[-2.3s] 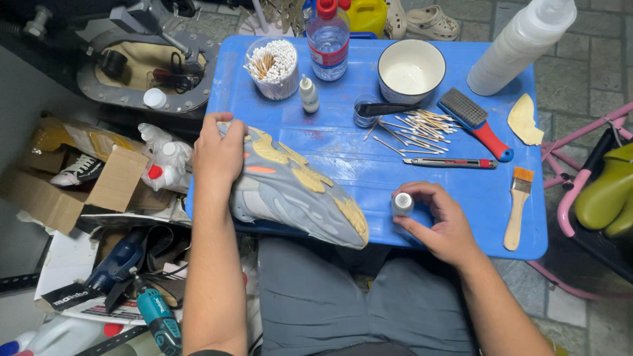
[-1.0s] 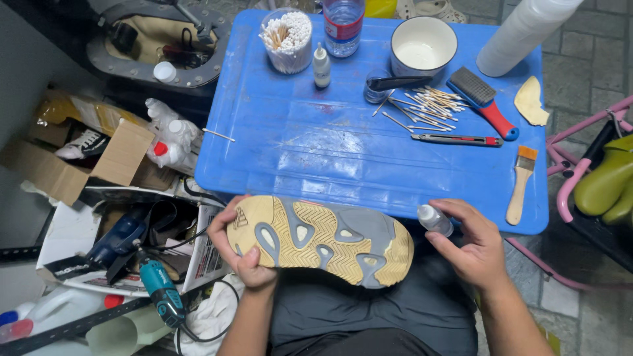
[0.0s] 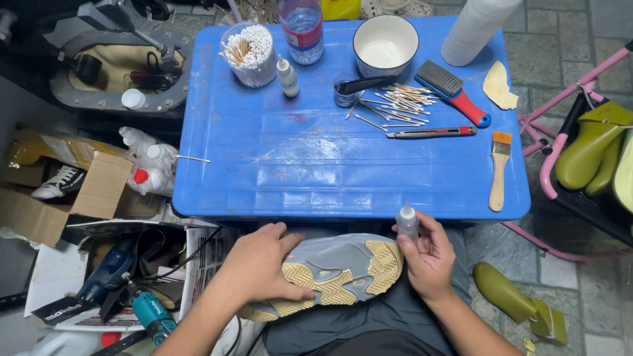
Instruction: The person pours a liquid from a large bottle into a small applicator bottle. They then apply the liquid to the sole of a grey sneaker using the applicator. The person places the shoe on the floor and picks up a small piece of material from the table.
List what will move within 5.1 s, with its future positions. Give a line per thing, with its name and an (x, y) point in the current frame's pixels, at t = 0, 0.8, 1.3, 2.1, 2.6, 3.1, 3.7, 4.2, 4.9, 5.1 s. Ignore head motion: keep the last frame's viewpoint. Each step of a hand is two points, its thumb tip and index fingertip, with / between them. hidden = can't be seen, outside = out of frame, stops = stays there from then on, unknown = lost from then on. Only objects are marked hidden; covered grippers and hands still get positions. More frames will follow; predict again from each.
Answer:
grey sneaker with tan sole: (326, 275) (339, 253) (383, 272) (387, 285) (391, 291) stops
small clear applicator bottle: (408, 226) (435, 197) (417, 248) (423, 256) (417, 257) (417, 255) (408, 255) (411, 265) (415, 272) (411, 274)
left hand: (311, 296)/(298, 231) (333, 263)/(326, 241) (387, 290)/(356, 264) (387, 306)/(366, 256) (393, 309)/(362, 267) (395, 311)/(359, 269) (397, 311)/(358, 268) (398, 309)/(359, 266) stops
right hand: (403, 238)/(413, 211) (432, 214)/(446, 182) (413, 261)/(416, 233) (417, 267)/(418, 240) (414, 270)/(415, 242) (416, 267)/(414, 238) (410, 267)/(406, 238) (416, 279)/(405, 250) (421, 287)/(408, 259) (417, 289)/(405, 260)

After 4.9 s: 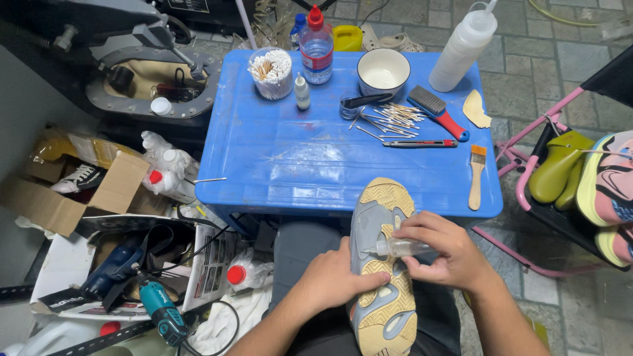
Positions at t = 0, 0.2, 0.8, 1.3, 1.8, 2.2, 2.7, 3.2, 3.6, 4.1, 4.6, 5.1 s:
small clear applicator bottle: (403, 246) (400, 249) (408, 247) (409, 243) (406, 238) (404, 229) (399, 227) (418, 218) (423, 223) (424, 218) (421, 224) (407, 218)
right hand: (408, 261)/(397, 234) (404, 263)/(394, 235) (412, 261)/(406, 233) (411, 255)/(407, 228) (408, 249)/(404, 224) (405, 242)/(403, 216) (399, 238)/(398, 213) (416, 230)/(418, 204) (424, 234)/(424, 211) (425, 229)/(425, 207) (426, 236)/(422, 213) (409, 230)/(406, 206)

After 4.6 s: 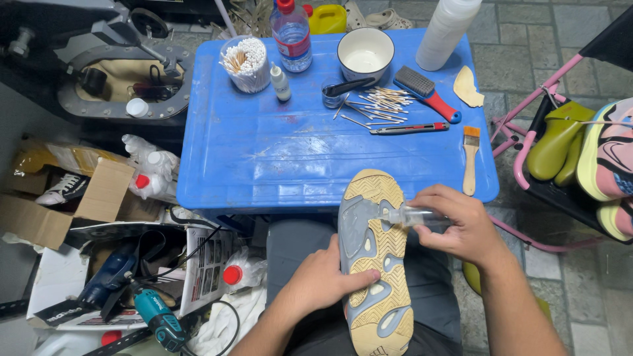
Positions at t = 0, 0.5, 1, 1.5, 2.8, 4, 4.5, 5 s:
small clear applicator bottle: (412, 217) (397, 212) (397, 208) (399, 220) (402, 223) (409, 218) (398, 222) (394, 222)
right hand: (419, 229)/(413, 205) (401, 224)/(395, 200) (399, 220)/(396, 197) (401, 234)/(395, 208) (405, 237)/(402, 210) (415, 231)/(410, 207) (402, 236)/(398, 210) (397, 234)/(392, 210)

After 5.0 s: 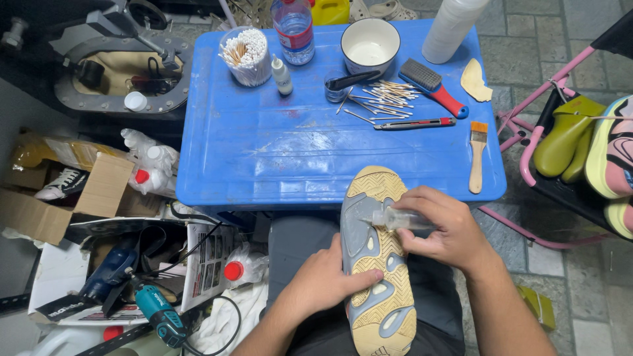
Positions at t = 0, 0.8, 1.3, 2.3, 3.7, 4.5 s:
grey sneaker with tan sole: (378, 260) (378, 259) (377, 258) (373, 255) (374, 248) (370, 248)
small clear applicator bottle: (399, 220) (426, 211) (420, 203) (424, 208) (439, 221) (460, 148)
left hand: (380, 277)/(351, 241) (379, 275)/(353, 241) (379, 238)/(338, 196) (374, 225)/(336, 197) (360, 238)/(371, 209) (356, 254)/(337, 219)
right hand: (402, 232)/(396, 207) (421, 224)/(421, 198) (419, 221)/(425, 189) (422, 224)/(424, 196) (441, 238)/(433, 213) (453, 165)/(472, 145)

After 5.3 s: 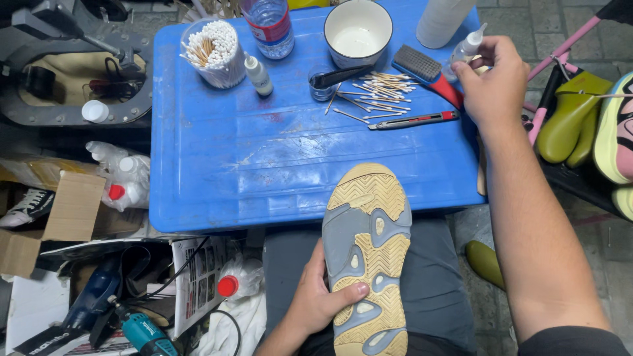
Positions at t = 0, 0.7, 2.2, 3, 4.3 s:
grey sneaker with tan sole: (368, 259) (385, 244) (419, 230) (412, 229) (406, 245)
left hand: (364, 286)/(351, 234) (375, 267)/(380, 221) (391, 215)/(361, 165) (384, 226)/(363, 164) (387, 204)/(355, 179)
right hand: (458, 66)/(474, 47) (461, 196)/(471, 164) (445, 252)/(446, 187) (436, 256)/(442, 187) (431, 261)/(427, 197)

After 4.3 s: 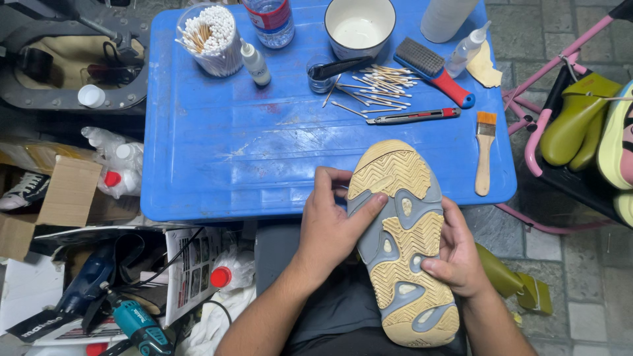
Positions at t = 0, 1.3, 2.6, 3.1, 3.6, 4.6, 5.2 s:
grey sneaker with tan sole: (404, 242) (394, 242) (404, 242) (396, 240) (552, 273) (488, 347) outside
left hand: (386, 200)/(354, 174) (375, 211)/(340, 198) (375, 199)/(351, 180) (379, 209)/(352, 178) (398, 206)/(383, 170) (402, 222)/(408, 204) (437, 219)/(443, 198)
right hand: (428, 260)/(427, 195) (419, 266)/(418, 199) (430, 259)/(426, 194) (419, 266)/(419, 198) (587, 306)/(570, 248) (503, 340)/(510, 351) (513, 351)/outside

